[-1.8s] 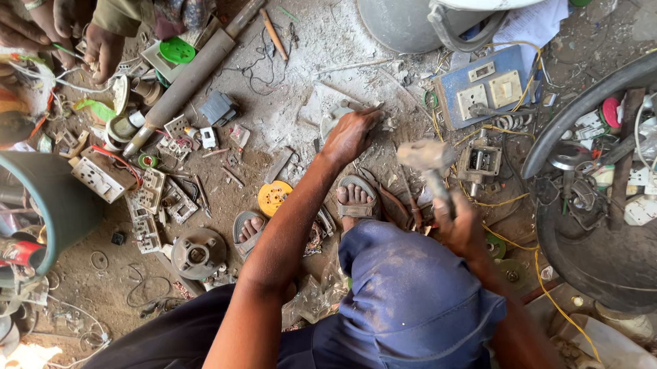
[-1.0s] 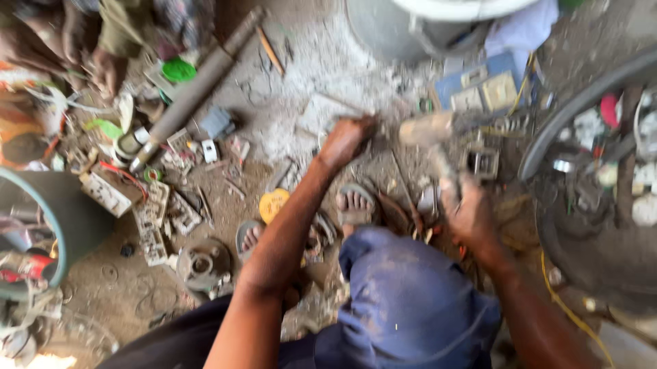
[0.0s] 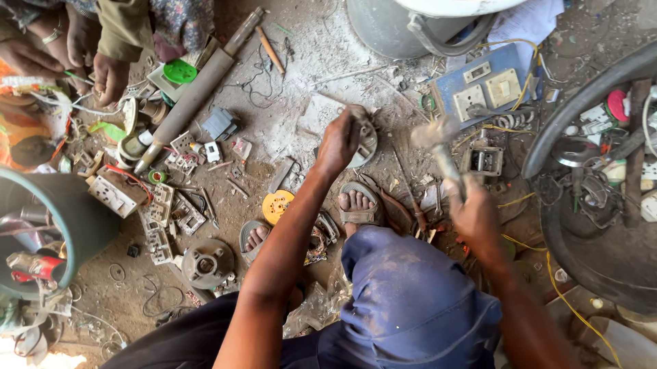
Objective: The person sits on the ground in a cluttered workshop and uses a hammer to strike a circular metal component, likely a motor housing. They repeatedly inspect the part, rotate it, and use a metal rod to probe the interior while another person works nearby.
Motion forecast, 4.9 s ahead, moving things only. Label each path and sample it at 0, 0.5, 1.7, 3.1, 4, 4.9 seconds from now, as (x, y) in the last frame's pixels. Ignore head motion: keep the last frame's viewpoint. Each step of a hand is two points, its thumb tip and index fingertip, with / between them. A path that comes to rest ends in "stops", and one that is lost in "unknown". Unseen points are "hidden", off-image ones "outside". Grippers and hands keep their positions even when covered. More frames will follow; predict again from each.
hammer: (439, 150) (392, 193) hidden (406, 186) (391, 186) (430, 163)
round metal motor housing: (358, 144) (348, 140) (359, 161) (360, 142) (368, 132) (356, 131)
short metal rod piece: (358, 114) (302, 142) hidden (323, 109) (377, 114) (374, 113)
left hand: (356, 125)/(361, 122) (303, 151)/(300, 150) (359, 175)/(345, 155) (324, 124)/(324, 120) (372, 119)/(377, 107) (374, 129)/(378, 116)
right hand: (448, 182)/(458, 178) (395, 204)/(405, 195) (374, 181)/(386, 167) (374, 155)/(368, 150) (377, 181)/(387, 168) (441, 203)/(443, 184)

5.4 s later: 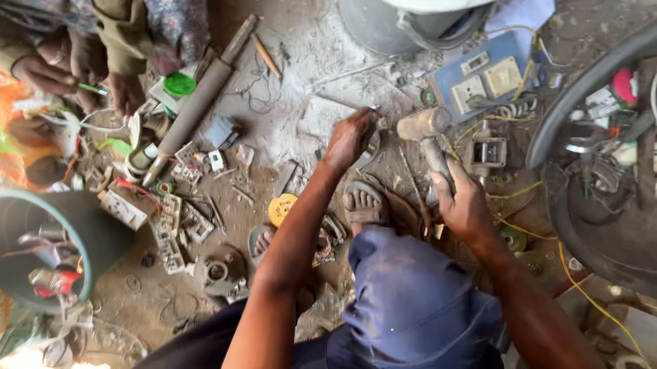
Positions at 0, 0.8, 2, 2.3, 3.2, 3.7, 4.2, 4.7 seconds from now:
hammer: (429, 136) (423, 141) (394, 182) (394, 182) hidden hidden hidden hidden
round metal motor housing: (361, 144) (357, 151) (362, 141) (364, 152) (346, 203) (337, 245) (333, 258) (341, 250)
short metal rod piece: (373, 113) (343, 102) hidden hidden hidden hidden hidden hidden
left hand: (372, 127)/(375, 118) (338, 92)/(352, 95) (346, 143)/(338, 144) (339, 152)/(335, 152) (301, 183)/(302, 169) (341, 229)/(340, 165) (331, 236)/(336, 192) (331, 219)/(327, 185)
right hand: (437, 186)/(438, 171) (429, 176)/(436, 144) (388, 47)/(376, 37) (402, 64)/(400, 51) (384, 160)/(386, 148) (358, 205)/(362, 194) (361, 215)/(373, 196) (377, 200)/(378, 192)

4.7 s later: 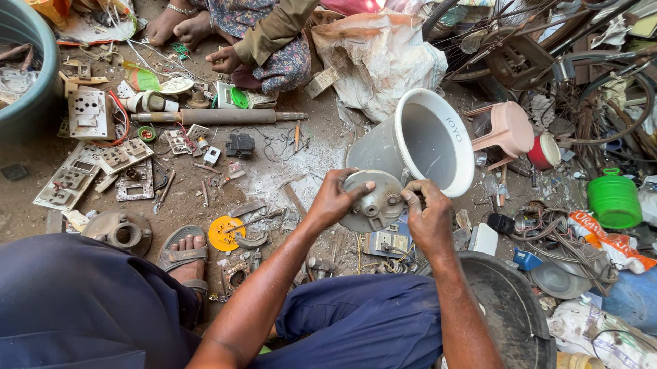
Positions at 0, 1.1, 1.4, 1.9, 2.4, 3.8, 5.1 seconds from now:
round metal motor housing: (372, 201) (370, 210) (368, 209) (365, 205) (327, 185) (332, 188) (391, 197)
left hand: (373, 187)/(365, 178) (375, 194)/(368, 187) (373, 193)/(365, 186) (363, 191)/(360, 187) (322, 165)/(320, 163) (338, 168)/(353, 174) (340, 173)/(396, 178)
right hand: (404, 193)/(407, 190) (396, 203)/(398, 200) (395, 205)/(396, 202) (392, 205)/(392, 202) (455, 188)/(450, 186) (447, 184)/(460, 167) (374, 220)/(428, 164)

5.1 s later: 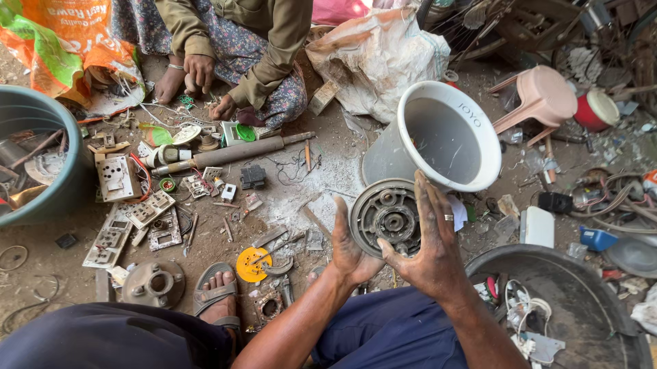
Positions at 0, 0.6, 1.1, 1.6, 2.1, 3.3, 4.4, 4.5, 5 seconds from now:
round metal motor housing: (390, 219) (377, 217) (381, 217) (377, 210) (373, 217) (398, 229) stops
left hand: (336, 202)/(397, 195) (329, 199)/(377, 190) (337, 199)/(377, 190) (327, 201)/(365, 185) (352, 206)/(338, 168) (394, 226)/(376, 179) (383, 226)/(375, 184) (382, 227)/(375, 184) (387, 236)/(372, 185)
right hand: (380, 245)/(421, 179) (374, 264)/(414, 189) (381, 267)/(425, 185) (383, 255)/(393, 222) (404, 229)/(403, 223) (432, 220)/(417, 213) (434, 228)/(420, 222) stops

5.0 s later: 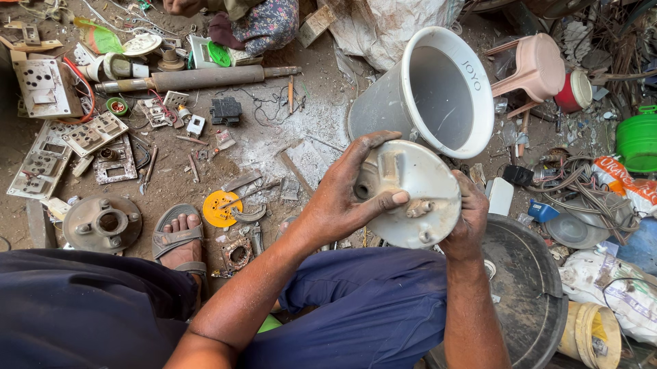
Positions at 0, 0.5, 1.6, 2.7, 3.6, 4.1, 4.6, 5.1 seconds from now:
round metal motor housing: (408, 194) (395, 191) (450, 170) (371, 150) (363, 155) (266, 86) (217, 86) (211, 76)
left hand: (406, 200)/(394, 139) (382, 156)/(380, 139) (439, 140)/(436, 122) (361, 147)/(338, 114) (329, 107)/(360, 103) (241, 61)/(265, 48) (177, 47)/(211, 34) (168, 51)/(203, 31)
right hand: (447, 198)/(429, 186) (531, 218)/(495, 174) (545, 237)/(517, 193) (389, 184)/(415, 143) (369, 168)/(394, 111) (331, 246)/(330, 246) (311, 260)/(313, 260) (297, 247)/(310, 242)

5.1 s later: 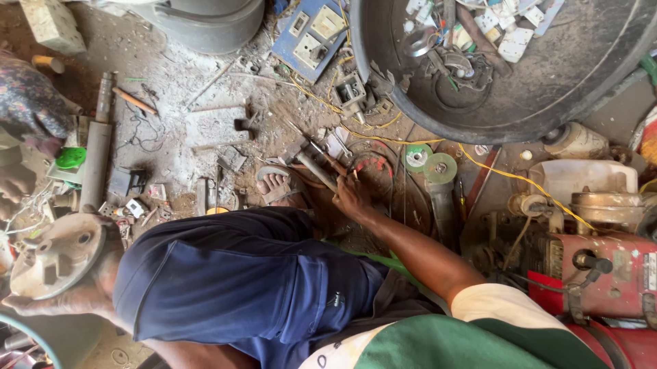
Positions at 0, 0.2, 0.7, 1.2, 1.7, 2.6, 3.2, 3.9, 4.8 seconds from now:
hammer: (310, 163) (317, 162) (347, 170) hidden hidden hidden hidden hidden hidden
round metal motor housing: (59, 256) (57, 253) (51, 279) (26, 322) (19, 325) (238, 122) (237, 114) (237, 104) (130, 214)
grey bucket with white rim: (200, 21) (200, 21) (200, 21) (200, 21) (200, 21) outside outside (98, 18) (98, 18)
left hand: outside/(6, 250) outside/(10, 252) (2, 332)/(4, 272) outside outside (248, 135)/(230, 102) (252, 96)/(222, 70) (256, 114)/(237, 95) (78, 230)/(151, 182)
right hand: (336, 196)/(342, 180) (331, 187)/(339, 178) (365, 195)/(375, 189) (362, 201)/(367, 187) (346, 191)/(352, 183) outside outside outside (181, 194)/(158, 173)

